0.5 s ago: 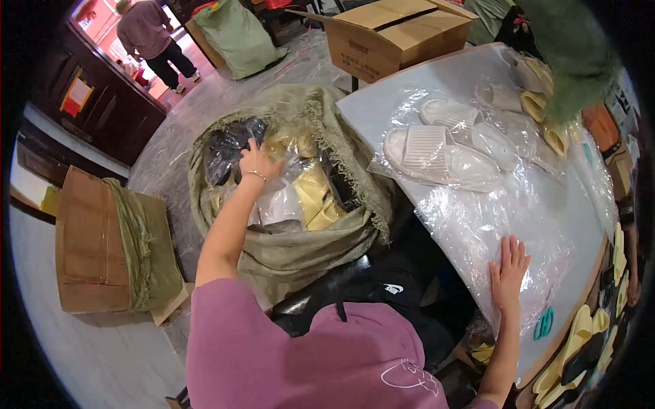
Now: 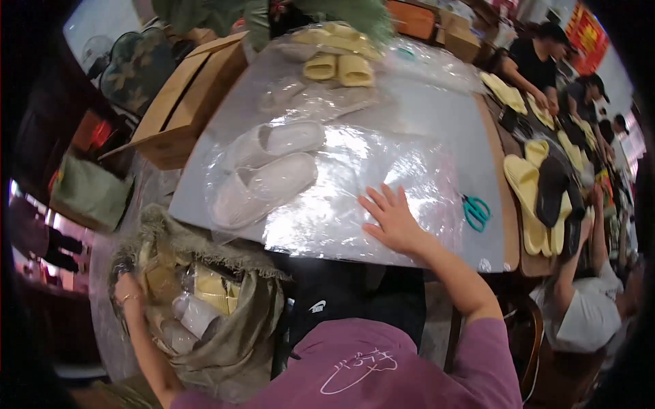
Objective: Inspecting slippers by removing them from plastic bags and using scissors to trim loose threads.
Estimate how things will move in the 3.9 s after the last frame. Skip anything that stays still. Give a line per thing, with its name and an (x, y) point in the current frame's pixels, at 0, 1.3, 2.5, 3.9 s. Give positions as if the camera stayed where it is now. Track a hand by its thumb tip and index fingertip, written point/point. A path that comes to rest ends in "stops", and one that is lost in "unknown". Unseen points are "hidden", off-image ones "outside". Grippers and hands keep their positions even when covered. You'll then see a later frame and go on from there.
bagged pair of black slippers: (125, 266) (476, 134) (465, 174) (465, 174)
bagged pair of pale grey slippers: (194, 314) hidden (203, 311) (280, 93)
left hand: (131, 284)/(130, 284) (467, 172)/(468, 166) (201, 298)/(180, 287) (172, 321)/(149, 315)
right hand: (365, 227)/(362, 199) (360, 223)/(358, 196) (233, 297)/(226, 286) (354, 91)/(344, 82)

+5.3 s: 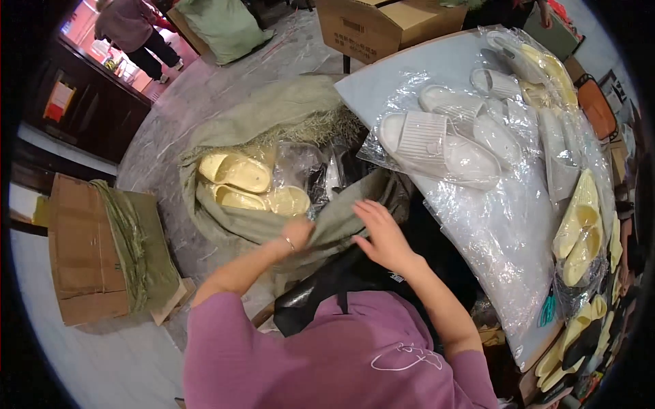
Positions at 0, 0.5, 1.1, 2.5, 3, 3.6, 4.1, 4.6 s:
bagged pair of yellow slippers: (236, 180) (239, 180) (268, 176) (585, 158) stops
bunch of bagged black and grey slippers: (327, 174) (327, 174) hidden (339, 182) (315, 166) (273, 153) (315, 37) (487, 81)
green woven sack: (289, 179) (287, 179) (297, 175) (304, 170) stops
left hand: (305, 234)/(309, 228) (295, 218)/(294, 183) (295, 207)/(306, 194) (342, 224)/(344, 221) (342, 168)/(324, 165) (226, 160)/(235, 140) (243, 67)/(258, 49) (470, 45)/(458, 51)
right hand: (358, 237)/(355, 208) (347, 251)/(338, 244) (330, 232)/(332, 218) (599, 189)/(585, 185) (513, 272)/(516, 258) (419, 276)/(418, 259) (410, 285)/(412, 265) (443, 311)/(452, 292)

